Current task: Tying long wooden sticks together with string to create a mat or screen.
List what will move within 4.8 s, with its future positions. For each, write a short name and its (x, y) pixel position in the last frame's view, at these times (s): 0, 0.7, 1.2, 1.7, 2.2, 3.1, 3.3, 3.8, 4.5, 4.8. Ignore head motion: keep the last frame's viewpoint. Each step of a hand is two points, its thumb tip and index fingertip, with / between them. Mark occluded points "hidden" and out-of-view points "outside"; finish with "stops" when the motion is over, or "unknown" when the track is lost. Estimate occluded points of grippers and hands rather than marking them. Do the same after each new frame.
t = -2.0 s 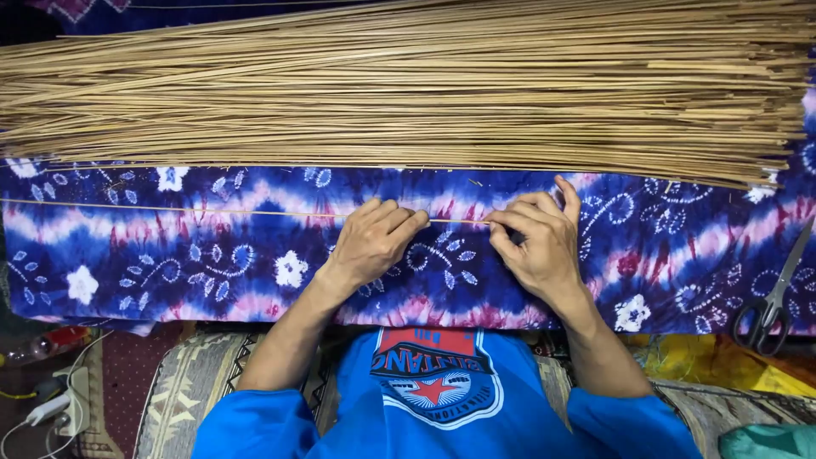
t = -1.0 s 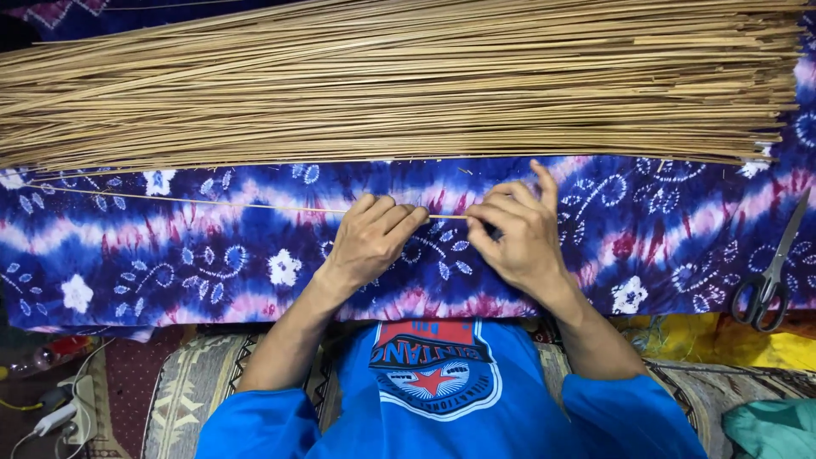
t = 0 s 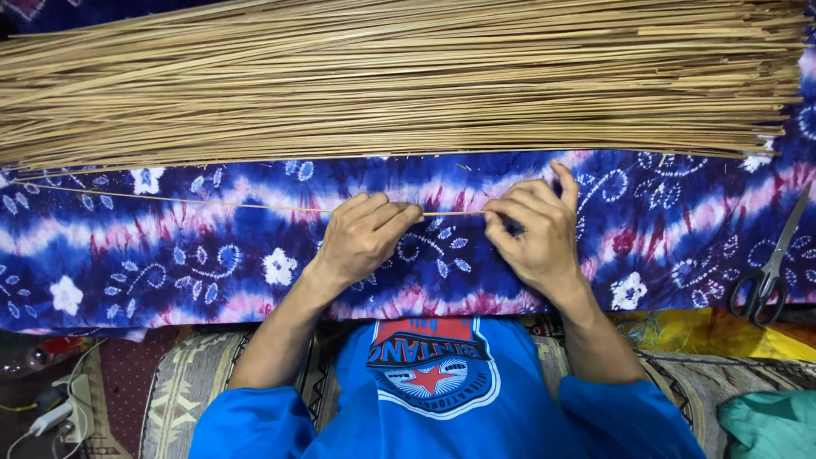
thin tapered wooden stick: (242, 205) (239, 208) (222, 215) (231, 209) (231, 214) (242, 214) (244, 213) (246, 211) (255, 214) (256, 213)
left hand: (408, 214)/(415, 207) (414, 209)/(420, 207) (408, 210)/(418, 208) (416, 212)/(425, 211) (406, 216)/(414, 213) (394, 219)/(403, 220) (406, 220)/(414, 221) (395, 218)/(402, 218) (410, 230)/(419, 218) (409, 227)/(417, 216)
right hand: (488, 210)/(487, 211) (485, 207)/(486, 207) (466, 207)/(466, 208) (457, 215)/(458, 216) (474, 215)/(471, 215) (488, 219)/(484, 219) (456, 220)/(454, 222) (488, 222)/(483, 222) (470, 226)/(468, 227) (481, 226)/(478, 226)

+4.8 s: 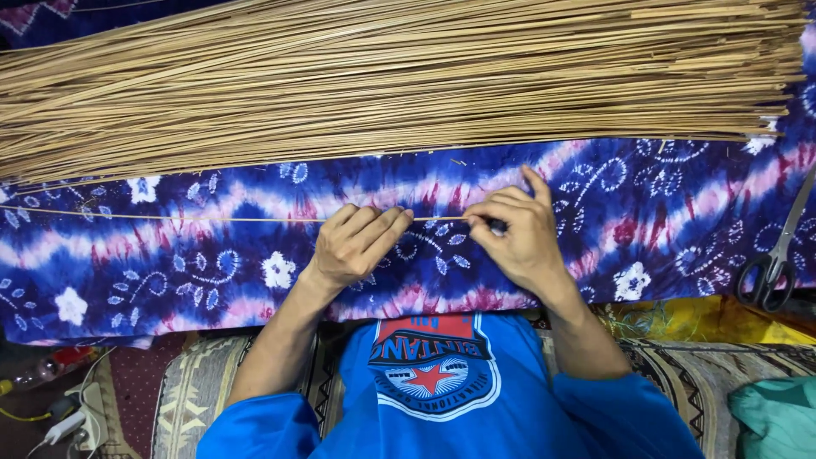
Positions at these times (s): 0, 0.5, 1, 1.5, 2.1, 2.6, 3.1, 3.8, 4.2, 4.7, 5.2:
thin tapered wooden stick: (242, 219) (241, 220) (238, 221) (238, 225) (240, 227) (243, 211) (249, 202) stops
left hand: (397, 226)/(406, 214) (394, 224)/(402, 215) (394, 224)/(404, 218) (388, 226)/(397, 218) (392, 229)/(401, 223) (429, 218)/(429, 217) (437, 222)/(443, 217) stops
right hand: (473, 220)/(470, 220) (471, 219)/(469, 220) (454, 219)/(453, 221) (457, 220)/(455, 223) (456, 224)/(453, 227) (452, 227)/(450, 230) (466, 225)/(463, 227) (467, 227)/(467, 230) stops

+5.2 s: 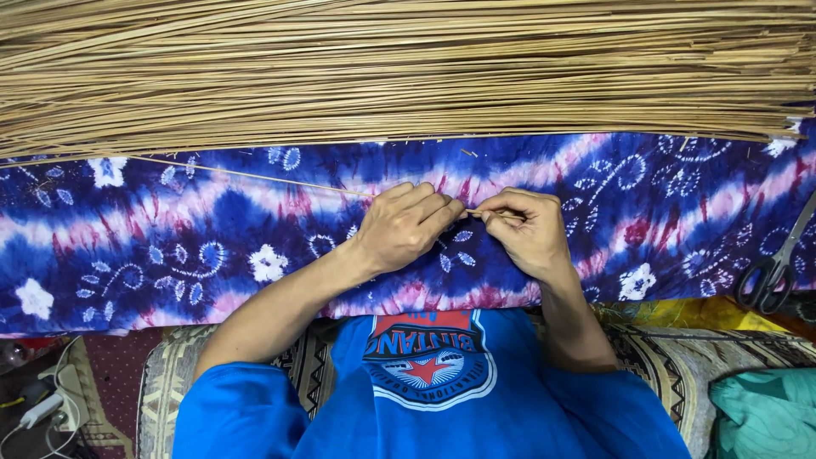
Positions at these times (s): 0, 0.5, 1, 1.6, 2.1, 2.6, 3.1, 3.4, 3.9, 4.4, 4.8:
thin tapered wooden stick: (255, 176) (257, 177) (260, 176) (274, 174) (295, 190) (347, 194) (394, 200) (396, 209) (378, 234) (379, 230) (378, 249)
left hand: (451, 211)/(458, 204) (452, 208)/(460, 203) (450, 209)/(460, 203) (433, 190)/(432, 188) (416, 193)/(416, 193) (423, 194)/(419, 194) (372, 201)/(372, 200) (320, 214)/(318, 213) (305, 235)/(304, 234) (300, 233)/(299, 232) (297, 210)/(305, 205)
right hand: (484, 217)/(478, 216) (485, 217)/(482, 218) (482, 217)/(479, 217) (527, 210)/(522, 207) (527, 208)/(525, 206) (515, 201)/(509, 195) (513, 199)/(510, 195) (529, 206)/(528, 204) (532, 225)/(526, 219) (520, 227)/(517, 223) (534, 204)/(527, 204)

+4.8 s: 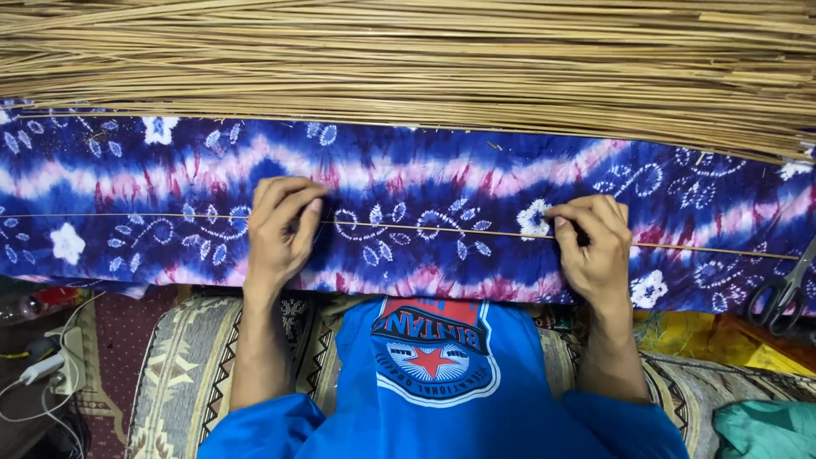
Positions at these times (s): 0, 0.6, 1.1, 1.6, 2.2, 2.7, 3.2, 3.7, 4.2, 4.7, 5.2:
left hand: (319, 196)/(327, 192) (390, 140)/(387, 139) (377, 130)/(386, 126) (406, 123)/(415, 117) (420, 104)/(424, 97) (422, 109)/(424, 102) (424, 107)/(427, 102) (427, 112)/(430, 108) (431, 112)/(430, 109) (427, 120)/(428, 116) (427, 130)/(430, 129)
right hand: (556, 212)/(548, 212) (535, 157)/(537, 141) (538, 148)/(531, 139) (547, 133)/(549, 115) (551, 111)/(547, 109) (550, 108)/(549, 109) (549, 105)/(551, 102) (546, 109)/(548, 110) (547, 112)/(551, 111) (556, 119)/(560, 107) (556, 136)/(552, 135)

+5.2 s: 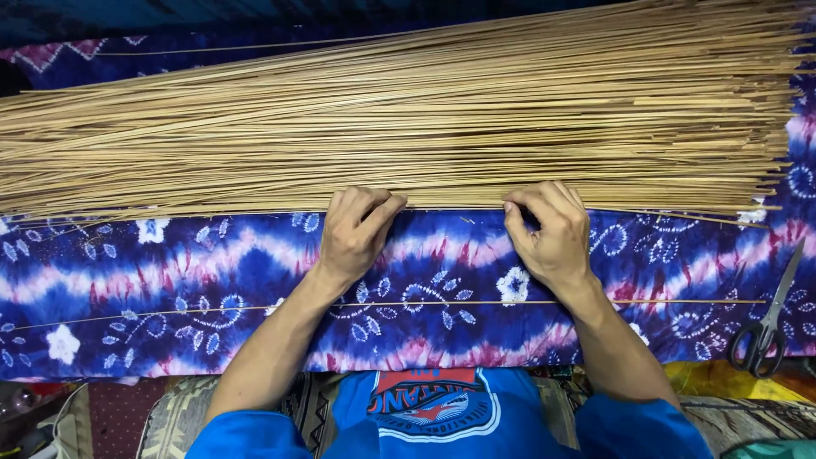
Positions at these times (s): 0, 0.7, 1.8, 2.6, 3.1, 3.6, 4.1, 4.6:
long pale wooden stick: (393, 208) (394, 211) (394, 210) (391, 227) stops
left hand: (399, 202)/(401, 200) (407, 211)/(412, 211) (401, 208)/(404, 208) (430, 229)/(428, 230) (410, 229)/(411, 231) (420, 231)/(416, 235) stops
right hand: (509, 200)/(506, 200) (494, 207)/(500, 209) (501, 215)/(495, 215) (477, 230)/(467, 229) (484, 231)/(466, 229) (475, 232)/(464, 232) (474, 231)/(464, 232) (477, 231)/(470, 229)

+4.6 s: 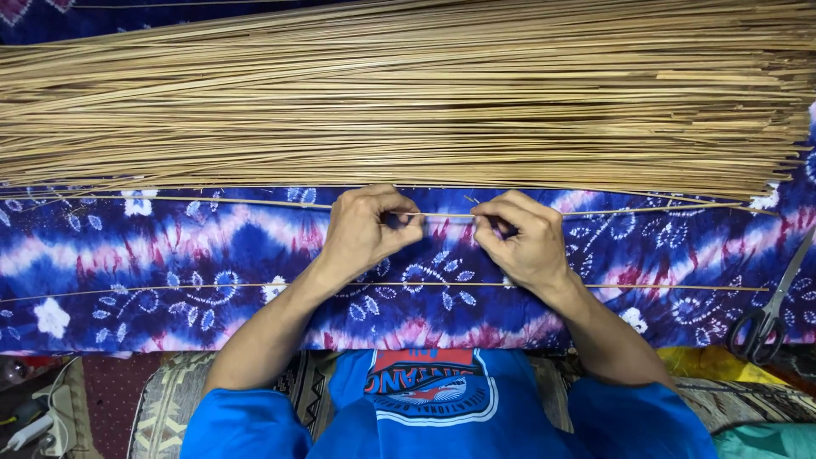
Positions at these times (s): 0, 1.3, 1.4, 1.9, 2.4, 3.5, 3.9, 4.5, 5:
long pale wooden stick: (389, 212) (380, 212) (380, 213) (380, 211) (384, 214) (415, 224) (413, 219) stops
left hand: (417, 218)/(414, 218) (398, 219)/(402, 218) (410, 221)/(410, 218) (393, 218)/(401, 215) (406, 222)/(409, 219) (435, 231)/(434, 231) (409, 225)/(412, 225) (417, 228)/(422, 226) (403, 223)/(410, 220)
right hand: (482, 216)/(475, 213) (483, 215)/(481, 213) (477, 215)/(480, 214) (490, 215)/(481, 216) (472, 214)/(477, 217) (452, 222)/(452, 223) (466, 222)/(463, 223) (465, 223)/(463, 225) (476, 221)/(473, 222)

